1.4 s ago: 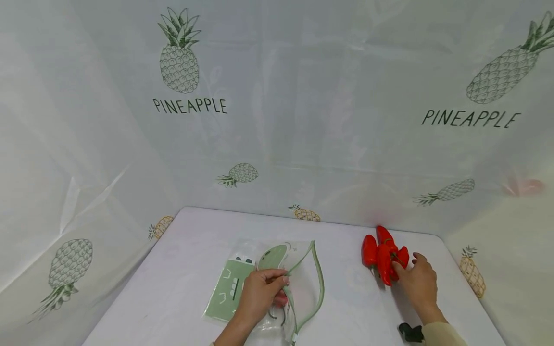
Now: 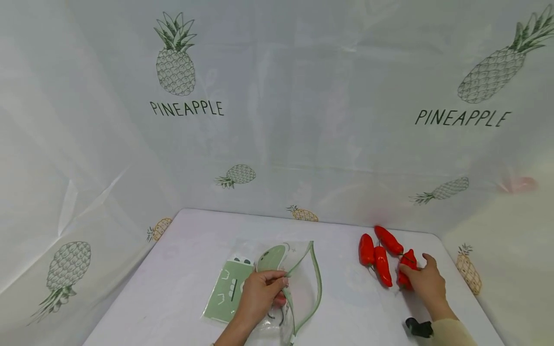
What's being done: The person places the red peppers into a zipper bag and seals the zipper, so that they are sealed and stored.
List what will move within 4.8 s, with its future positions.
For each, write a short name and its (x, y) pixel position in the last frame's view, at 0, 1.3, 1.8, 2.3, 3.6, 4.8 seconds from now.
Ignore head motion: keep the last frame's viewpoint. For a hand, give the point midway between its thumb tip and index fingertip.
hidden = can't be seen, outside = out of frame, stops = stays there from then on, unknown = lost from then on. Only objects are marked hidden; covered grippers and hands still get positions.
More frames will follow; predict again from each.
red pepper: (407, 269) (393, 265) (372, 264) (359, 264) (326, 260) (305, 270)
right hand: (422, 266) (406, 261) (383, 260) (369, 257) (335, 254) (309, 266)

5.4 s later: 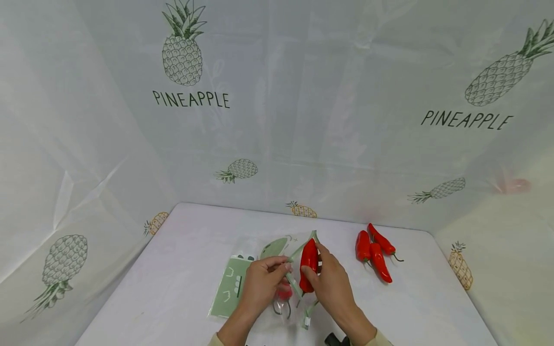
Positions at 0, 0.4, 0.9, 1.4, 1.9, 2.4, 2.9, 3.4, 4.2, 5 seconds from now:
red pepper: (309, 265) (297, 271) (291, 283) stops
right hand: (311, 261) (310, 262) (311, 262) (319, 259) (337, 253) (363, 248) (386, 248) (388, 249) (387, 251) (380, 257)

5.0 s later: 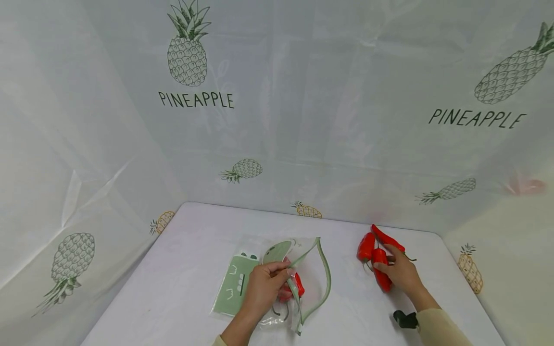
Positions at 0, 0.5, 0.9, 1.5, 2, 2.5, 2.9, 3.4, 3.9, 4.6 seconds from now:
red pepper: (381, 269) (381, 270) (380, 269) (372, 270) (364, 271) (354, 274) (345, 277) (336, 274) (326, 270) (319, 275)
right hand: (386, 259) (388, 259) (387, 259) (377, 260) (369, 261) (358, 262) (348, 264) (340, 262) (333, 262) (322, 268)

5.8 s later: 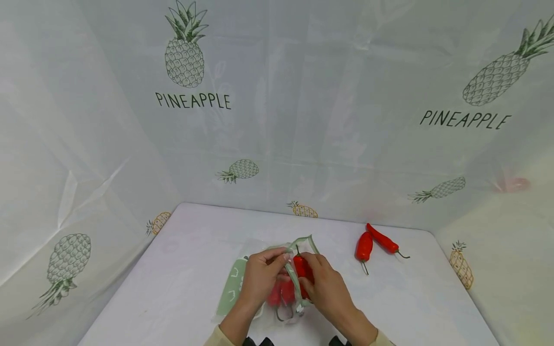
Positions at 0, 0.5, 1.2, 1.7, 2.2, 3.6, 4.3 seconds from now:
red pepper: (303, 276) (306, 271) (304, 288) (305, 289) (301, 279) (298, 286) (298, 286)
left hand: (292, 256) (289, 254) (291, 257) (300, 267) (296, 262) (291, 260) (295, 266)
right hand: (302, 271) (310, 262) (303, 274) (301, 273) (299, 266) (311, 259) (345, 244)

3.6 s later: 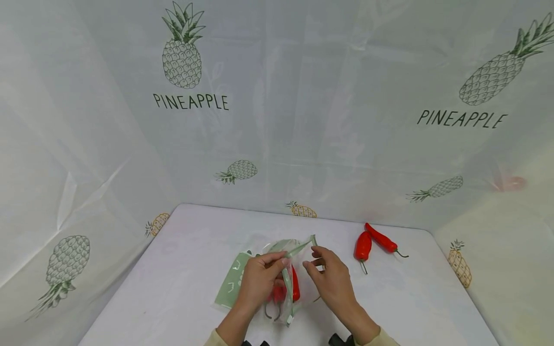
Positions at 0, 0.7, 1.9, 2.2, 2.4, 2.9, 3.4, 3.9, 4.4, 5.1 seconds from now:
left hand: (290, 259) (294, 266) (297, 267) stops
right hand: (309, 259) (343, 243) (371, 240) (372, 241) (372, 242) (371, 243) (369, 247) (369, 244) (370, 245) (369, 249)

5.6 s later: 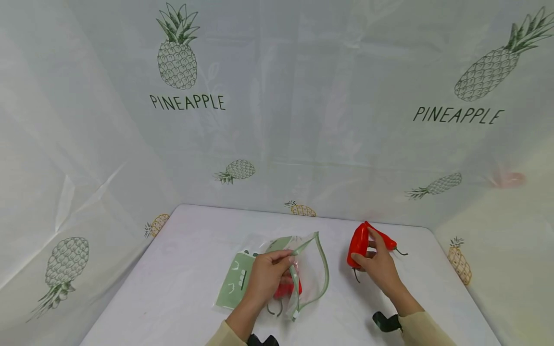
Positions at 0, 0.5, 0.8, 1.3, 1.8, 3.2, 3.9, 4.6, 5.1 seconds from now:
red pepper: (357, 246) (355, 246) (353, 248) (347, 249) (339, 255) (312, 272) (311, 263) (305, 263) (302, 264)
left hand: (297, 259) (297, 260) (298, 261) (298, 262) (298, 262) (303, 266) (307, 268) (293, 252) (296, 254)
right hand: (365, 246) (361, 247) (358, 247) (352, 249) (342, 254) (312, 267) (313, 257) (305, 259) (301, 261)

